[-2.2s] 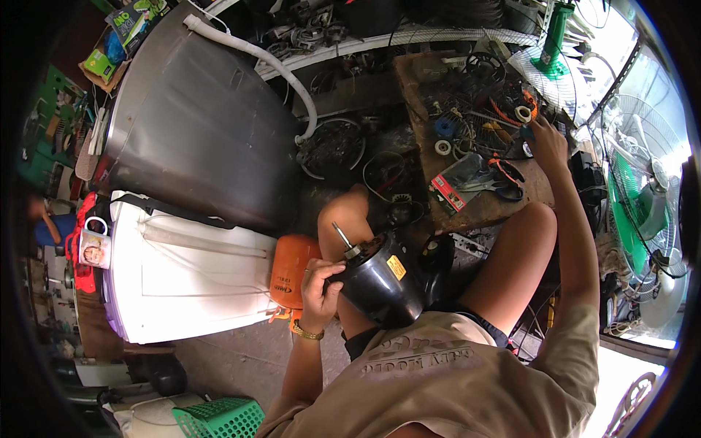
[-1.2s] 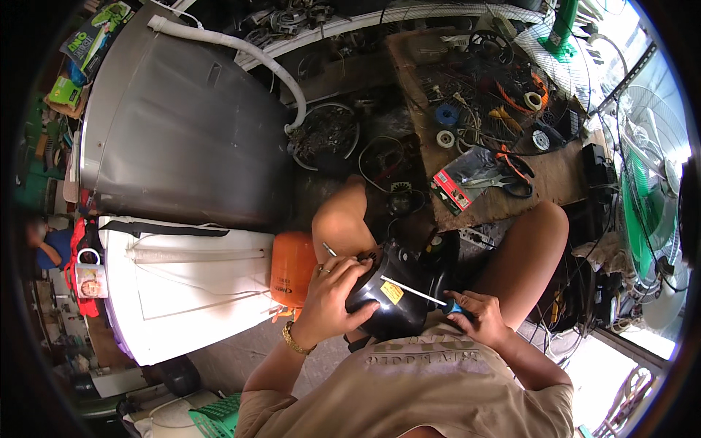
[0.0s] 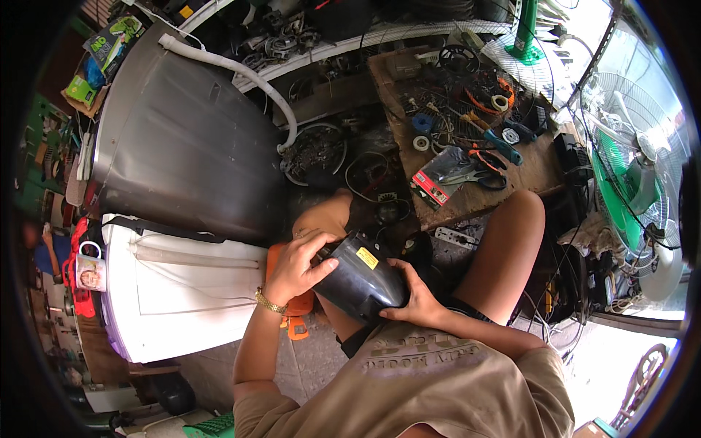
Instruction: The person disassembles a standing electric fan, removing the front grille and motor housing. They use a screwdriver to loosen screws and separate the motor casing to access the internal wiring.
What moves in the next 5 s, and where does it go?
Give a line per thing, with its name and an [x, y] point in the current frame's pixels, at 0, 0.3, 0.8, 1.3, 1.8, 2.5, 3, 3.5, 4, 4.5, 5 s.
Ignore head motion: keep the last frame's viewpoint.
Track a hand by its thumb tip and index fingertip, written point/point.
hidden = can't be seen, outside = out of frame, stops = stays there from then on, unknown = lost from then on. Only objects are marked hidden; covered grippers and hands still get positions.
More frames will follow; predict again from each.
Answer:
black electric fan body with motor: [342, 263] [336, 265] [337, 277] [412, 256] [436, 220] [408, 221] [420, 227] [444, 229] [432, 185] [403, 237] [397, 250]
black plastic motor cover: [364, 279] [359, 285] [356, 290] [413, 222] [433, 175] [417, 201] [429, 200] [446, 186] [403, 125] [352, 193] [354, 202]
left hand: [341, 263]/[336, 243] [327, 261]/[327, 246] [324, 267]/[325, 253] [340, 205]/[328, 175] [368, 193]/[383, 170] [361, 222]/[377, 192] [369, 211]/[386, 188] [394, 202]/[403, 177] [387, 191]/[353, 156] [349, 267]/[311, 237] [347, 226]/[320, 173]
right hand: [381, 317]/[392, 260] [379, 320]/[392, 266] [379, 329]/[392, 263] [456, 231]/[435, 205] [489, 146]/[455, 162] [423, 262]/[466, 201] [430, 271]/[474, 214] [461, 237]/[501, 177] [432, 103]/[408, 126] [379, 158]/[376, 192] [373, 178]/[379, 170]

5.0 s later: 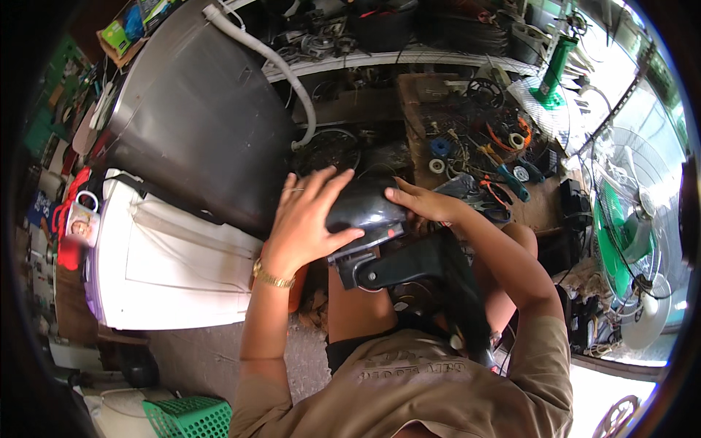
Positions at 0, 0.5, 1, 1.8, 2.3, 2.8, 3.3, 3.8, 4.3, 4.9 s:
black electric fan body with motor: [400, 263] [402, 273] [401, 282] [391, 283] [390, 284] [395, 286] [395, 283] [389, 288] [381, 294] [390, 290]
black plastic motor cover: [367, 210] [373, 219] [359, 228] [345, 242] [345, 242] [350, 243] [351, 243] [341, 245] [339, 248] [347, 245]
teal-handled screwdriver: [508, 177] [509, 174] [522, 182] [425, 294] [418, 297] [420, 304] [414, 293] [394, 307] [525, 198] [514, 180]
left hand: [358, 231]/[342, 175] [355, 212]/[344, 186] [341, 246]/[316, 185] [329, 285]/[307, 214] [329, 283]/[320, 226] [335, 280]/[328, 230] [337, 277]/[327, 230] [335, 273]/[295, 221] [320, 292]/[282, 223] [296, 256]/[292, 221]
right hand: [389, 190]/[392, 184] [508, 176]/[515, 162] [524, 207]/[526, 186] [445, 311]/[442, 290] [438, 315]/[432, 295] [438, 322]/[433, 302] [433, 306]/[430, 288] [411, 324]/[398, 305] [527, 224]/[528, 189] [401, 251]/[388, 183]

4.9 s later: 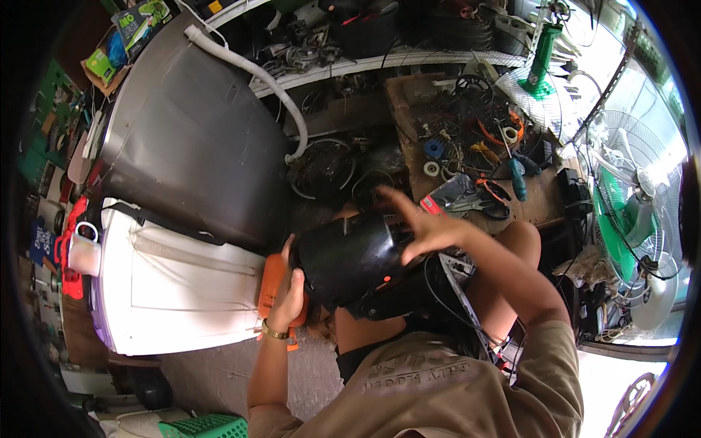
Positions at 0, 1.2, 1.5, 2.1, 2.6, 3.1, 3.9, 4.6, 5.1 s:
black electric fan body with motor: [394, 298] [350, 293] [361, 294] [336, 277] [354, 274] [337, 277] stops
black plastic motor cover: [348, 256] [519, 111] stops
black and blue screwdriver: [528, 163] [528, 163] [528, 163] [528, 163] [528, 163] [528, 163] [543, 195] [465, 245] [445, 275]
left hand: [298, 271]/[291, 235] [295, 292]/[277, 251] [300, 290]/[271, 233] [251, 270]/[221, 220] [267, 269]/[248, 224] [253, 275]/[259, 247] [260, 273]/[258, 246] [270, 274]/[250, 237] [330, 268]/[276, 231]
right hand: [402, 259]/[384, 190] [490, 162]/[496, 142] [443, 257]/[399, 284] [361, 263]/[341, 271] [417, 250]/[396, 253] [530, 190]/[533, 179] [552, 206]/[556, 190] [480, 259]/[481, 247] [444, 285]/[435, 278]

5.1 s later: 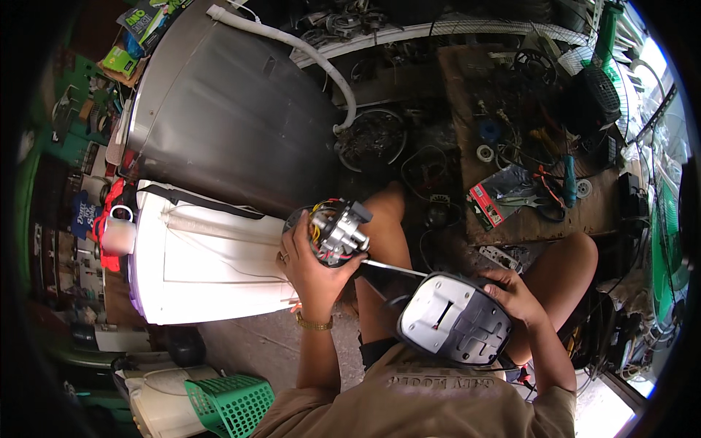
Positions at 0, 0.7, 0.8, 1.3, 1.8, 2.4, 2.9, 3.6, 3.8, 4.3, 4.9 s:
black electric fan body with motor: [367, 265] [353, 266] [353, 266] [351, 267] [352, 267] [352, 267] [350, 264] [351, 266] [352, 266] [356, 264] [362, 264]
black and blue screwdriver: [482, 284] [453, 295] [452, 295] [449, 298] [450, 297] [455, 301] [448, 290] [449, 296] [447, 298] [449, 300] [521, 267]
left hand: [362, 257]/[305, 216] [359, 270]/[293, 235] [358, 270]/[293, 237] [354, 271]/[292, 237] [355, 273]/[293, 237] [360, 266]/[296, 235] [360, 265]/[298, 234] [359, 266]/[297, 235] [359, 267]/[297, 235] [365, 264]/[302, 234] [384, 268]/[319, 247]
right hand: [481, 289]/[475, 278] [470, 300]/[457, 291] [470, 299]/[456, 291] [468, 300]/[453, 293] [469, 302]/[455, 292] [466, 291]/[455, 301] [459, 302]/[457, 290] [458, 302]/[455, 297] [457, 301]/[453, 301] [462, 299]/[453, 304] [544, 269]/[547, 246]

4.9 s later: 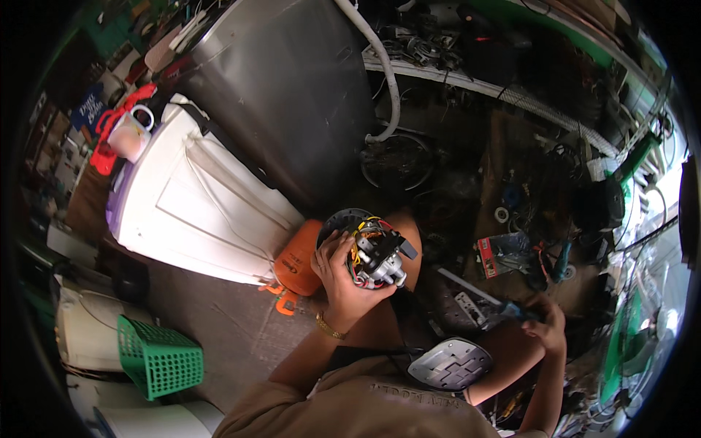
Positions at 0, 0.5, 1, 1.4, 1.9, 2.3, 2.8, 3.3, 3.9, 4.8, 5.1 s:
black electric fan body with motor: [378, 268] [389, 268] [406, 272] [399, 268] [404, 274] [421, 324] [417, 277] [414, 277] [416, 277] [416, 279] [409, 272]
black and blue screwdriver: [515, 312] [635, 244] [465, 111] [351, 163] [260, 183] [254, 161] [281, 213] [314, 197] [303, 194] [313, 180] [474, 142]
left hand: [392, 279]/[349, 238] [397, 282]/[376, 255] [414, 311]/[399, 271] [400, 295]/[395, 282] [400, 298]/[396, 290] [406, 301]/[406, 286] [400, 298]/[408, 286] [405, 304]/[404, 291] [408, 304]/[407, 290] [406, 302]/[404, 290] [404, 302]/[397, 290]
right hand: [522, 324]/[528, 307] [666, 227]/[667, 201] unknown

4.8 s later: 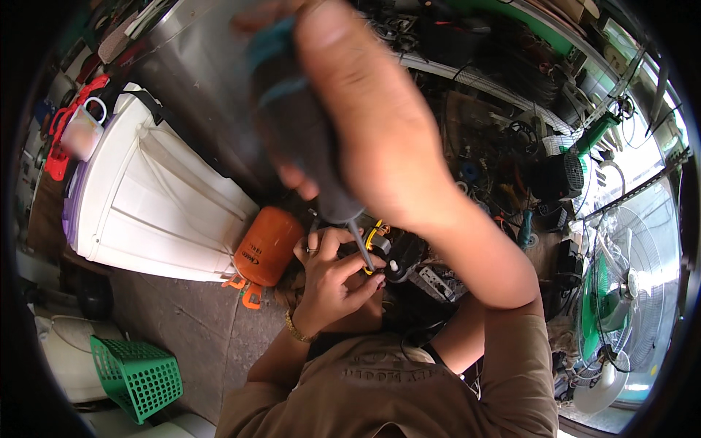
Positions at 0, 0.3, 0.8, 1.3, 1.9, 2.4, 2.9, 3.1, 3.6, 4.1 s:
black and blue screwdriver: [307, 142] [459, 108] [466, 117] [432, 134] [433, 67] [422, 135] [400, 113] [403, 117] [456, 159] [482, 217]
left hand: [382, 279]/[378, 266] [380, 278]/[371, 268] [382, 279]/[373, 267] [378, 281]/[374, 270] [365, 274]/[358, 264] stops
right hand: [297, 27]/[257, 63] [479, 37]/[438, 41] [485, 55]/[457, 58] [430, 37]/[410, 55] [418, 29]/[385, 26] [429, 13]/[393, 39] outside/[375, 29] [405, 16]/[379, 31] [451, 164]/[455, 142] [440, 227]/[443, 212]

